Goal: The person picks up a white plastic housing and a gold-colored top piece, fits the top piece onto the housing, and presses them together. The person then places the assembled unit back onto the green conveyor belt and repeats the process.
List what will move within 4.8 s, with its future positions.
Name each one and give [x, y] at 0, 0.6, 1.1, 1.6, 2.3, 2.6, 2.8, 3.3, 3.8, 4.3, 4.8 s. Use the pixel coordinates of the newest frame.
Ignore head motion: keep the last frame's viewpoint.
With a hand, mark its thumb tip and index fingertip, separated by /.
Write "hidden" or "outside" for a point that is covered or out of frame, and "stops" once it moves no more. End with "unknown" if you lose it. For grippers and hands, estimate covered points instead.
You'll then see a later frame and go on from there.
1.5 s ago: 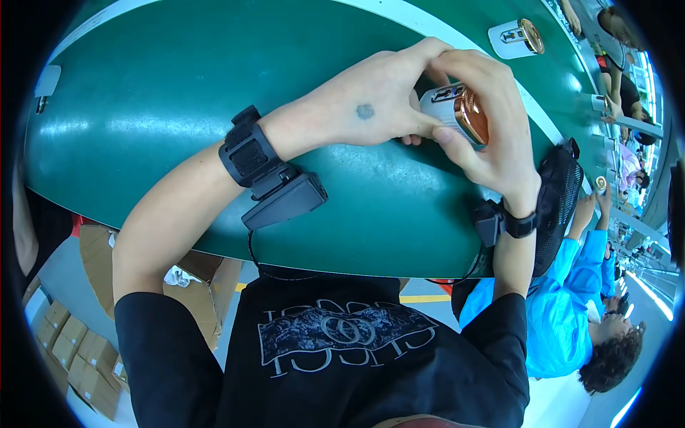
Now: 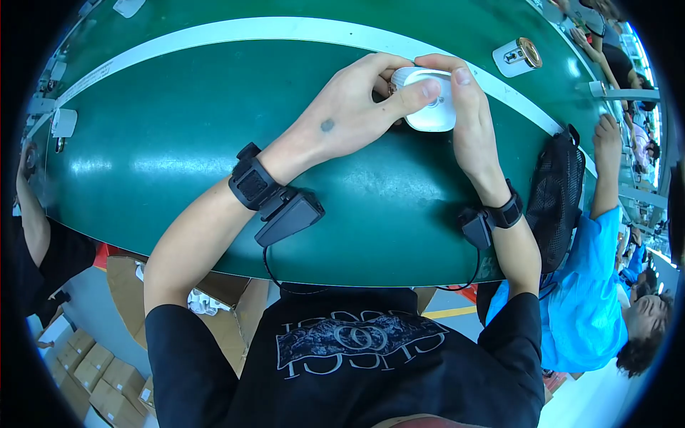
white ribbed plastic housing: [428, 101] [427, 92] [429, 64] [415, 76] [394, 62] [451, 22] [526, 32] [522, 64] stops
gold top piece: hidden hidden [471, 39] [435, 38] [439, 61] [491, 37] [541, 35] [534, 52] stops
white ribbed plastic housing: hidden outside outside outside outside outside outside [465, 1] [416, 135] [396, 148] [396, 152]
gold top piece: hidden hidden outside outside outside outside outside outside [479, 95] [438, 121] [408, 144]
left hand: [435, 89]/[412, 75] [438, 98]/[425, 57] [454, 74]/[453, 18] [470, 67]/[455, 14] outside/[436, 21] outside outside [480, 27]/outside [426, 171]/[403, 93] [414, 178]/[399, 108] [407, 145]/[406, 119]
right hand: [456, 68]/[418, 66] [459, 67]/[435, 54] [438, 115]/[499, 28] [429, 119]/[483, 34] [443, 94]/[480, 23] [486, 55]/[514, 8] [532, 35]/[564, 17] [551, 29]/[537, 9] [460, 132]/[434, 50] [461, 141]/[426, 66] [430, 165]/[415, 97]

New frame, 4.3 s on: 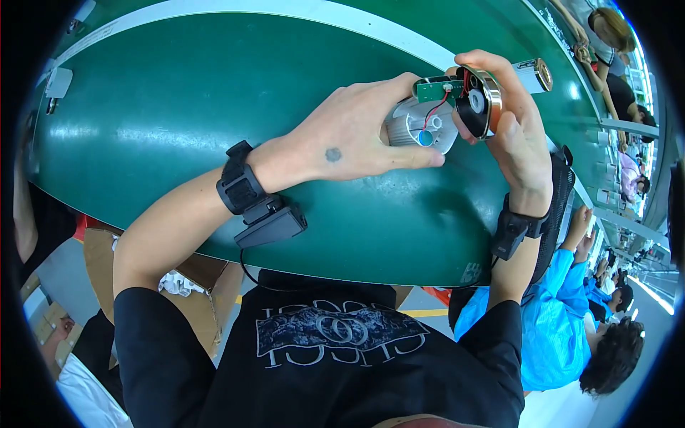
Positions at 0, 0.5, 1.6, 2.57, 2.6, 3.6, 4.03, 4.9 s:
white ribbed plastic housing: [422, 126] [423, 129] [418, 131] [441, 101] [442, 102] [439, 77] [463, 81] [546, 82]
gold top piece: [481, 102] [458, 113] [467, 126] [419, 77] [419, 77] hidden hidden [565, 78]
left hand: [430, 160]/[422, 92] [431, 126]/[427, 104] [427, 167]/[419, 113] [471, 142]/[445, 77] [471, 140]/[441, 78] [496, 60]/[454, 75] [456, 69]/[406, 26] outside
right hand: [490, 127]/[460, 57] [457, 146]/[447, 82] [448, 150]/[437, 100] [520, 88]/[458, 53] [525, 85]/[458, 55] [537, 56]/[464, 47] [509, 68]/[497, 37] [506, 41]/[515, 23]

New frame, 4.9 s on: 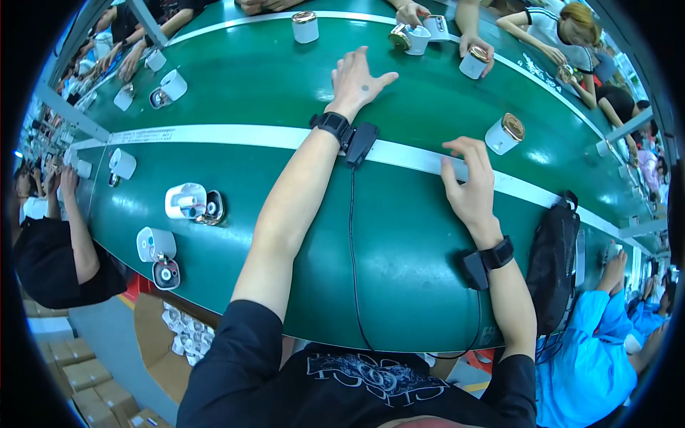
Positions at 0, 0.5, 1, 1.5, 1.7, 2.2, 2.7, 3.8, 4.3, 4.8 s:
white ribbed plastic housing: [185, 201] [185, 201] [265, 161] [395, 176] [404, 188] [405, 215] [403, 229] [408, 220] [414, 219] [416, 226]
gold top piece: [212, 208] [251, 186] [296, 163] [433, 182] [443, 183] [431, 195] [414, 207] [416, 189] stops
left hand: [399, 72]/[365, 42] [285, 197]/[300, 155] [273, 195]/[275, 146] [410, 200]/[398, 154] [405, 213]/[398, 164] [402, 225]/[404, 194] [399, 224]/[402, 211] [407, 204]/[412, 186] [400, 219]/[406, 192] [410, 230]/[410, 209]
right hand: [457, 159]/[459, 145] [448, 180]/[449, 175] [426, 199]/[433, 167] [437, 194]/[421, 159] [447, 187]/[421, 173] [430, 198]/[420, 189] [389, 218]/[406, 200] [419, 190]/[428, 181] [424, 188]/[419, 184] [412, 201]/[420, 185]

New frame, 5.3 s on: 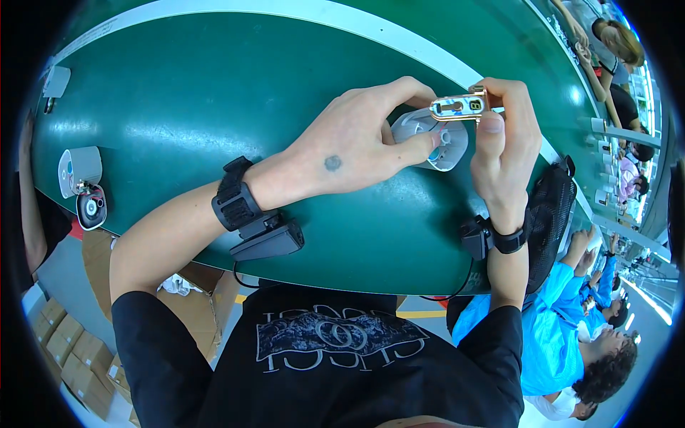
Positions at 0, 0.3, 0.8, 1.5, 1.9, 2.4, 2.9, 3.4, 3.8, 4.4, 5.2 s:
white ribbed plastic housing: [432, 139] [431, 140] [427, 144] [427, 164] [420, 167] [410, 171] [402, 173] [408, 172] [409, 171] [399, 172] [411, 173]
gold top piece: [474, 104] [474, 110] [467, 113] [459, 125] [467, 142] [438, 160] [417, 168] [439, 161] [432, 158] [416, 168] [432, 162]
left hand: [431, 142]/[427, 107] [430, 142]/[427, 110] [425, 145]/[423, 115] [427, 179]/[433, 128] [421, 191]/[430, 129] [409, 190]/[415, 137] [403, 189]/[411, 146] [400, 193]/[410, 145] [402, 192]/[410, 145] [399, 188]/[408, 143] [405, 192]/[409, 150]
right hand: [471, 105]/[479, 91] [490, 114]/[480, 96] [457, 111]/[476, 97] [443, 125]/[472, 113] [443, 136]/[469, 117] [408, 156]/[443, 125] [384, 176]/[420, 134] [404, 178]/[446, 132] [395, 176]/[440, 132] [382, 184]/[419, 136] [399, 174]/[443, 138]

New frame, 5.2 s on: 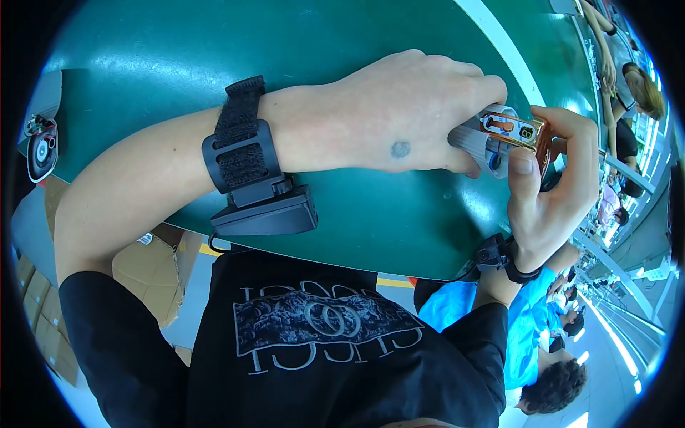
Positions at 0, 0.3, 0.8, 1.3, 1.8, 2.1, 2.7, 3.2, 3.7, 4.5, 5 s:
white ribbed plastic housing: [482, 141] [483, 139] [482, 111] [543, 84] [547, 79] [553, 83] [572, 89] [597, 95] [604, 93] [604, 93] hidden
gold top piece: [537, 139] [532, 127] [516, 121] [513, 46] hidden hidden hidden [614, 101] [593, 76] [593, 76] hidden
white ribbed plastic housing: hidden hidden hidden hidden hidden hidden hidden hidden outside [438, 24] [455, 12]
gold top piece: [42, 151] [42, 151] [42, 151] [42, 151] [42, 151] [42, 151] [42, 151] hidden [370, 26] [547, 79] [527, 73]
left hand: [468, 162]/[485, 112] [464, 158]/[486, 109] [486, 141]/[491, 92] [576, 115]/[526, 51] [583, 100]/[528, 45] [591, 105]/[533, 57] [604, 131]/[573, 61] unknown
right hand: [492, 140]/[539, 115] [491, 131]/[536, 109] [464, 133]/[519, 79] [613, 105]/[551, 37] [625, 82]/[571, 74] [630, 90]/[576, 82] [634, 97]/[589, 67] [607, 93]/[630, 105] [485, 108]/[568, 52] [633, 122]/[602, 55] [572, 100]/[569, 59]

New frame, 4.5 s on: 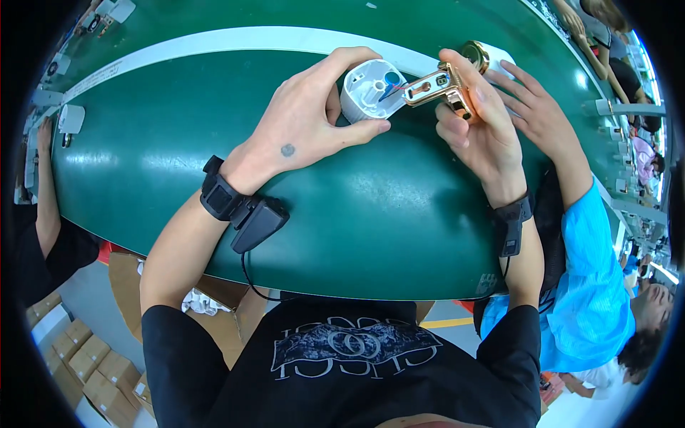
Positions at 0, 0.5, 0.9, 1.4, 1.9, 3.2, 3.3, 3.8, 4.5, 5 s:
white ribbed plastic housing: [374, 91] [380, 74] [407, 101] [425, 100] [434, 150] [420, 144] [420, 143] [437, 126] [420, 111] [415, 116]
gold top piece: [454, 91] [444, 95] [435, 139] [403, 121] [460, 118] [453, 141] [452, 140] [426, 86] hidden hidden
left hand: [378, 127]/[374, 62] [366, 117]/[352, 57] [412, 106]/[418, 76] [461, 121]/[480, 80] [434, 142]/[436, 113] [407, 174]/[421, 126] [406, 171]/[420, 124] [430, 135]/[419, 111] [451, 123]/[421, 111] [449, 128]/[423, 110]
right hand: [479, 86]/[434, 54] [423, 115]/[431, 74] [467, 147]/[459, 133] [512, 114]/[503, 149] [444, 140]/[462, 123] [408, 171]/[438, 121] [406, 170]/[435, 117] [424, 147]/[428, 82] [476, 56]/[448, 98] [467, 65]/[438, 102]

